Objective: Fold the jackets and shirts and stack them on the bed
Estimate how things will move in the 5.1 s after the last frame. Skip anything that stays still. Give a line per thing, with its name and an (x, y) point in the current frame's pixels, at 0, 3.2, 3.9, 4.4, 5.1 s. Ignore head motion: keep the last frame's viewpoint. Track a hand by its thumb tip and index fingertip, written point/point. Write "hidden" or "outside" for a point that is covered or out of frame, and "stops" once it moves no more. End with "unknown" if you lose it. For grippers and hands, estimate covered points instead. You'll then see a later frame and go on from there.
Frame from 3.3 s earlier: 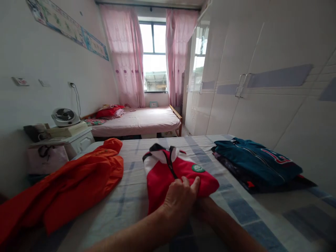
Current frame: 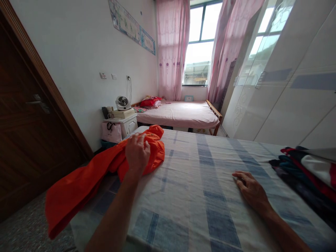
orange hooded jacket: (113, 162) (227, 174) (228, 172) (214, 190) (212, 192)
right hand: (239, 180)/(232, 176) (282, 188)/(276, 184) (279, 185)/(269, 176) (319, 207)/(308, 200) (267, 177)/(262, 174)

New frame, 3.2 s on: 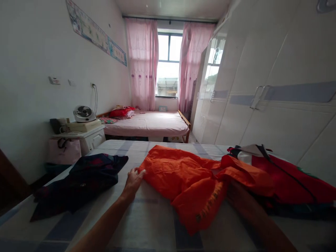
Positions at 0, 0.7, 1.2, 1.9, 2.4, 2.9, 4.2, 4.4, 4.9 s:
orange hooded jacket: (192, 178) (187, 178) (180, 197) (179, 199) (165, 210) (172, 181) (171, 188) (169, 193) (169, 200)
right hand: (227, 181)/(224, 179) (222, 180)/(217, 173) (244, 191)/(239, 187) (219, 174)/(217, 172) (232, 188)/(226, 188) (207, 150)/(205, 144) (217, 195)/(207, 187) (203, 168)/(199, 160) (201, 174)/(199, 168)

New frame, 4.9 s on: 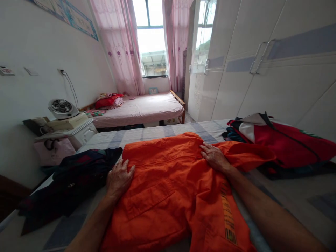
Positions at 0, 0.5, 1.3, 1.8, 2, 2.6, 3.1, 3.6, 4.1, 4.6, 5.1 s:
orange hooded jacket: (173, 182) (173, 182) (173, 182) (173, 182) (173, 182) (171, 174) (168, 118) (177, 157) (178, 166) stops
left hand: (133, 166)/(128, 160) (133, 165)/(128, 160) (133, 166)/(128, 161) (133, 166)/(128, 161) (132, 161)/(129, 157) (130, 140)/(126, 132) (111, 114)/(110, 104) (131, 169)/(131, 161) (134, 168)/(137, 160) (141, 162)/(141, 156) (148, 156)/(149, 153)
right hand: (202, 152)/(199, 147) (203, 152)/(199, 148) (202, 152)/(200, 147) (202, 152)/(200, 146) (203, 148)/(201, 142) (200, 130)/(199, 132) (225, 96)/(222, 99) (222, 152)/(218, 148) (219, 158)/(213, 148) (194, 164)/(189, 156) (193, 164)/(189, 156)

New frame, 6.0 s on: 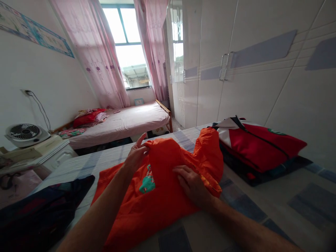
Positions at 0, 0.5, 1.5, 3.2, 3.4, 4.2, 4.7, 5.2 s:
orange hooded jacket: (160, 182) (152, 201) (152, 195) (143, 187) (145, 185) (147, 198) stops
left hand: (151, 150)/(148, 135) (113, 193)/(118, 182) (98, 249)/(118, 223) (139, 190)/(140, 178) (139, 190)/(139, 178) (118, 251)/(134, 216) outside/(105, 228) outside/(100, 235)
right hand: (179, 177)/(172, 171) (186, 178)/(177, 166) (190, 191)/(180, 189) (166, 146)/(163, 146) (167, 135)/(159, 132) (230, 184)/(207, 174) (228, 180)/(220, 176) (216, 183)/(212, 182)

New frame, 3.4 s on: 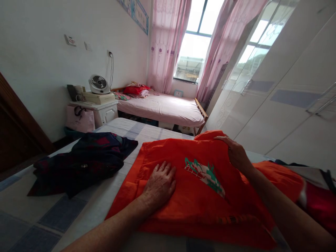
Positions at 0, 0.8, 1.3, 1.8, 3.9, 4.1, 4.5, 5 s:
orange hooded jacket: (195, 184) (201, 200) (201, 200) (201, 200) (183, 195) (182, 195) (189, 208) (193, 213)
left hand: (175, 180)/(176, 168) (152, 222)/(174, 203) (133, 208)/(149, 196) (128, 215)/(145, 199) (148, 155)/(148, 153) (147, 151)/(147, 152) (138, 166)/(148, 163) (131, 174)/(137, 173)
right hand: (224, 145)/(214, 137) (286, 246)/(255, 214) (297, 245)/(279, 229) (269, 233)/(260, 227) unknown

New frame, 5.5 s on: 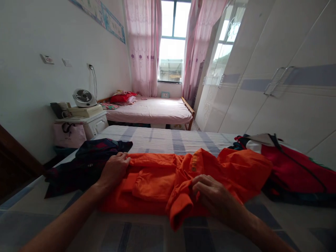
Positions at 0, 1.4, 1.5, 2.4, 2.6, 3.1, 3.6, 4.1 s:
orange hooded jacket: (181, 181) (184, 184) (183, 182) (185, 182) (184, 183) (188, 184) stops
left hand: (127, 163)/(131, 161) (195, 197)/(194, 202) (174, 172)/(173, 172) (154, 200)/(162, 202) (150, 213)/(162, 206) (171, 197)/(169, 201) (175, 167)/(179, 166) (171, 162)/(174, 165)
right hand: (203, 188)/(198, 193) (210, 165)/(207, 167) (210, 164)/(206, 167) (210, 165)/(206, 167) (211, 164)/(206, 166) (189, 209)/(180, 184) (208, 172)/(201, 166) (210, 172)/(208, 173)

